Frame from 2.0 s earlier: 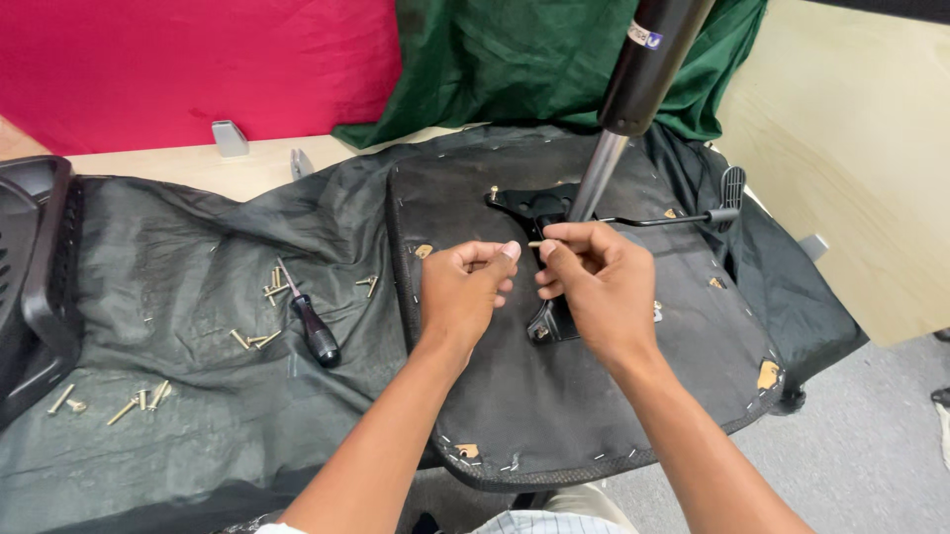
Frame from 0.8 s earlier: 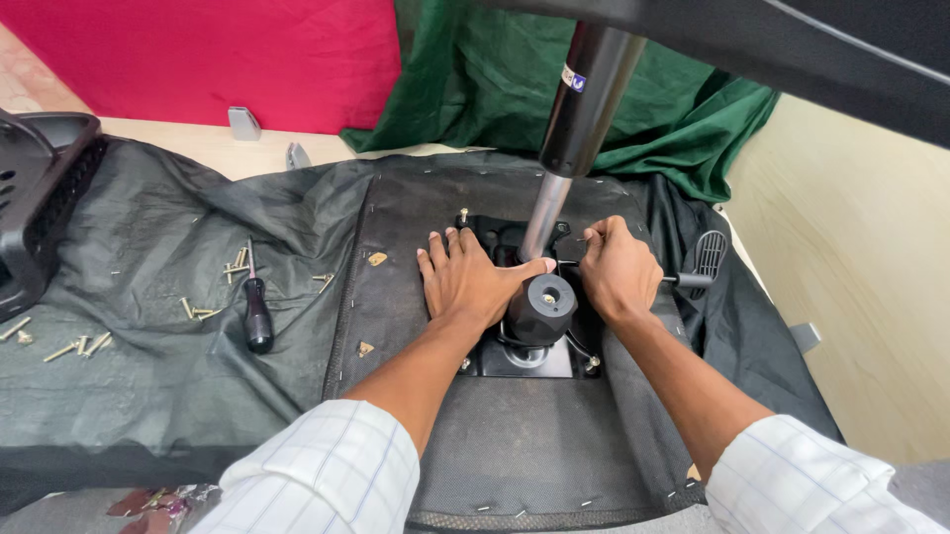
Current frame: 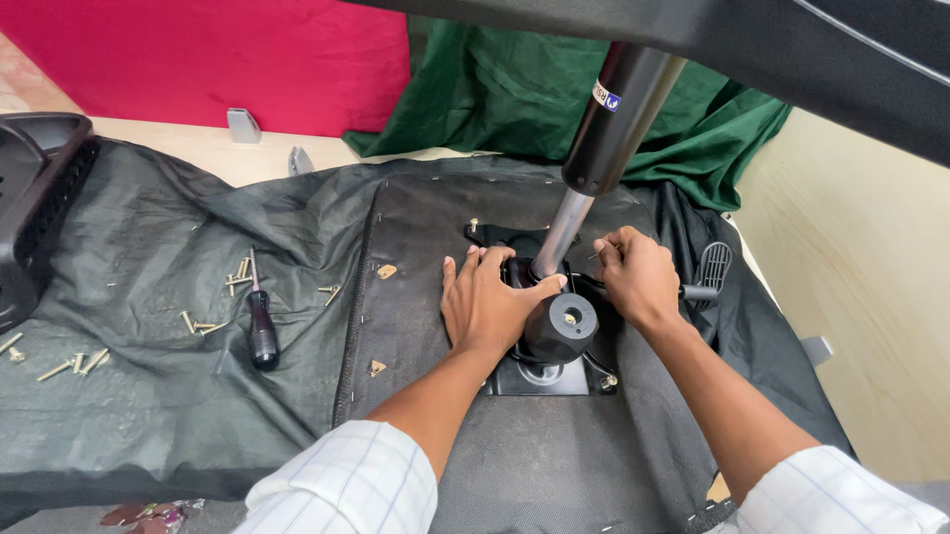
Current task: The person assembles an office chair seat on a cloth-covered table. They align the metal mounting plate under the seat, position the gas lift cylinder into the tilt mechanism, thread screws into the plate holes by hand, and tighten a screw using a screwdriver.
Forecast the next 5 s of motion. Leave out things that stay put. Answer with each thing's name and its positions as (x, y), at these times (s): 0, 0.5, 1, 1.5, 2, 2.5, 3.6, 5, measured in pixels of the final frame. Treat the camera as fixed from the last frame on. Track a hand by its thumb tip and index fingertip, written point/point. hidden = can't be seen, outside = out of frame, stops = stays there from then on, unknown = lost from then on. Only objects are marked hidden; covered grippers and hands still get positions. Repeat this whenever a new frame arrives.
left hand: (564, 282)/(507, 251) (563, 285)/(493, 267) (564, 285)/(485, 245) (563, 284)/(486, 247) (563, 286)/(487, 249) (564, 288)/(488, 252) (530, 283)/(493, 272) (512, 297)/(490, 288)
right hand: (598, 242)/(604, 251) (590, 241)/(603, 249) (598, 230)/(594, 221) (581, 232)/(576, 224) (578, 231)/(589, 224) (581, 229)/(590, 228) (576, 235)/(584, 230) (589, 231)/(599, 234)

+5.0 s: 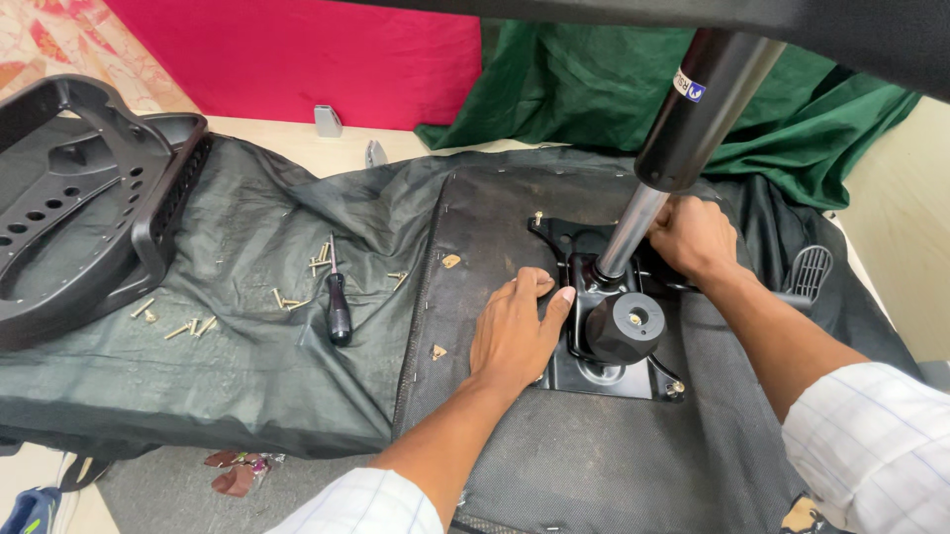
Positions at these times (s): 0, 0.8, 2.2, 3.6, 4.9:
left hand: (566, 294)/(544, 284) (565, 293)/(543, 283) (536, 316)/(530, 298) stops
right hand: (654, 229)/(665, 232) (648, 229)/(653, 226) (634, 225)/(650, 223) (649, 228)/(648, 221) (651, 221)/(648, 207)

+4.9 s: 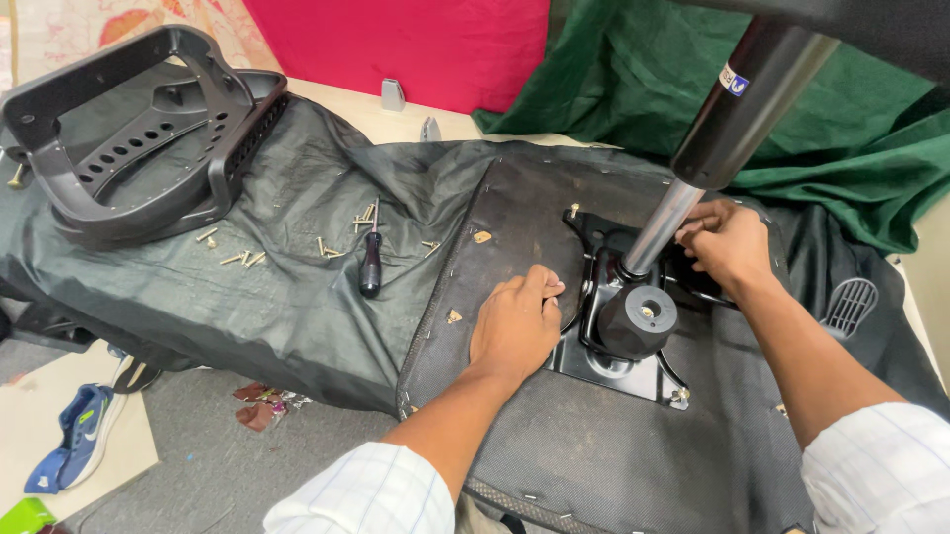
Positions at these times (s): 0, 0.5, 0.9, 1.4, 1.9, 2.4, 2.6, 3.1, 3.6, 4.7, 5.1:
brass screw: (681, 395) (681, 395) (681, 395) (681, 395) (681, 395) (681, 395) (681, 395) (681, 395) (681, 395) (666, 382) (675, 399)
left hand: (550, 304)/(550, 284) (547, 300)/(547, 283) (551, 303)/(549, 283) (552, 305)/(550, 285) (550, 306)/(548, 285) (548, 307)/(548, 288) (547, 305)/(547, 285) (544, 301)/(543, 282) (537, 314)/(534, 300) (528, 364)/(534, 329) (530, 365)/(537, 336)
right hand: (686, 233)/(686, 219) (679, 234)/(690, 236) (688, 236)/(687, 235) (678, 233)/(686, 235) (678, 239)/(684, 236) (678, 232)/(688, 236) (677, 229)/(694, 239) (684, 213)/(700, 224) (688, 346)/(702, 322) (662, 384)/(680, 399) (666, 401)/(675, 387)

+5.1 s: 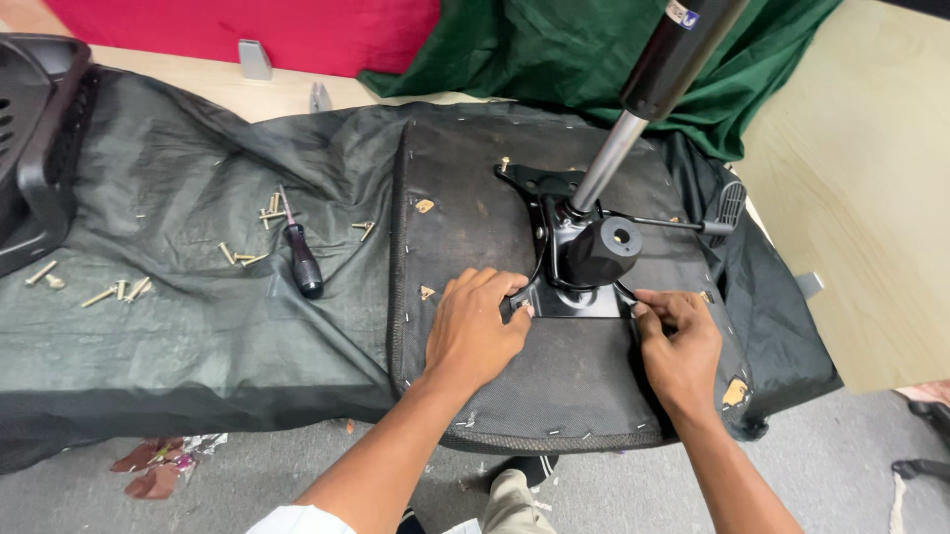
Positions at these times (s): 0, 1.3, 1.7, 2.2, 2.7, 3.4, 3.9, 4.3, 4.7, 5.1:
black-handled screwdriver: (301, 249) (301, 249) (301, 249) (301, 249) (301, 249) (301, 249) (272, 213) (263, 205) (314, 252) (549, 289)
left hand: (527, 311)/(524, 282) (522, 305)/(513, 283) (523, 304)/(515, 285) (519, 305)/(511, 286) (535, 308)/(517, 281) (500, 273)/(470, 260) (326, 261)/(286, 232) (300, 240)/(228, 213) (295, 193)/(312, 220) (501, 235)/(530, 267)
right hand: (638, 307)/(639, 293) (628, 300)/(653, 258) (636, 302)/(640, 282) (626, 294)/(637, 291) (639, 303)/(631, 285) (629, 302)/(642, 281) (624, 286)/(639, 294) (628, 287)/(636, 288) (606, 301)/(610, 293) (563, 323)/(570, 282)

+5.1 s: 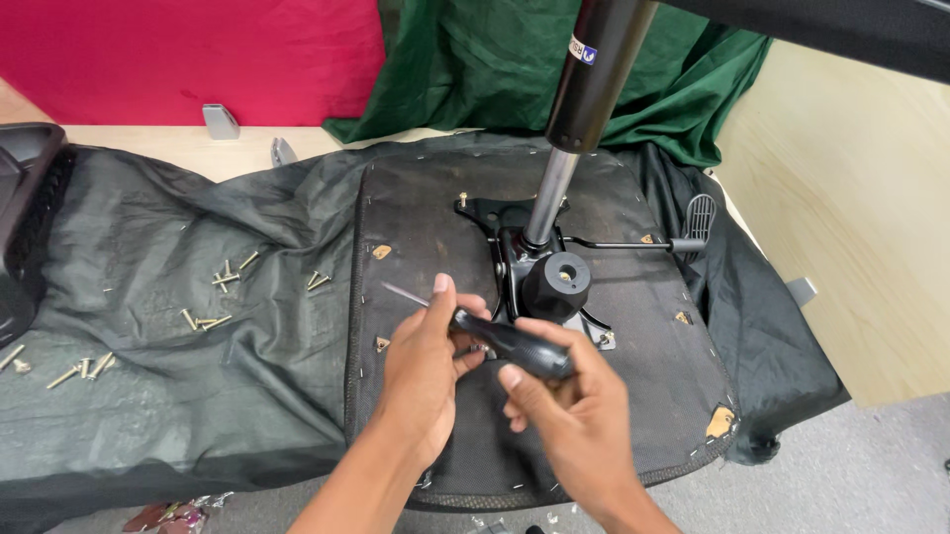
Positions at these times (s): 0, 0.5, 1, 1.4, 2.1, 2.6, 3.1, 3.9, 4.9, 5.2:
black-handled screwdriver: (493, 335) (538, 282) (508, 271) (497, 273) (484, 259) (471, 267) (474, 276) (494, 264) stops
brass screw: (487, 350) (487, 350) (471, 344) stops
left hand: (440, 284)/(477, 312) (480, 371)/(472, 327) (478, 356)/(470, 335) stops
right hand: (505, 372)/(516, 327) (535, 293)/(554, 259) (490, 288)/(518, 197) (472, 276)/(486, 206) (483, 277)/(482, 208) (473, 291)/(477, 225) (487, 287)/(472, 221) (482, 265)/(491, 207) (476, 274)/(495, 213) (500, 268)/(493, 201)

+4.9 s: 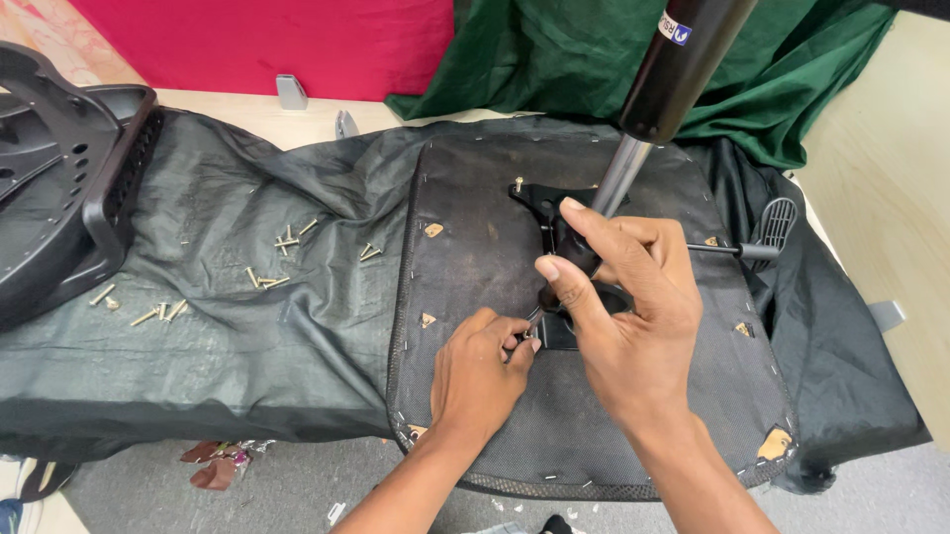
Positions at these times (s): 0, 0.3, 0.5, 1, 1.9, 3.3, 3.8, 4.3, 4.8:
right hand: (545, 269)/(575, 208) (573, 266)/(575, 195) (544, 259)/(569, 200) (547, 269)/(560, 214) (574, 283)/(564, 218) (548, 269)/(572, 211) (536, 275)/(552, 205) (528, 275)/(548, 215) (536, 271)/(560, 205)

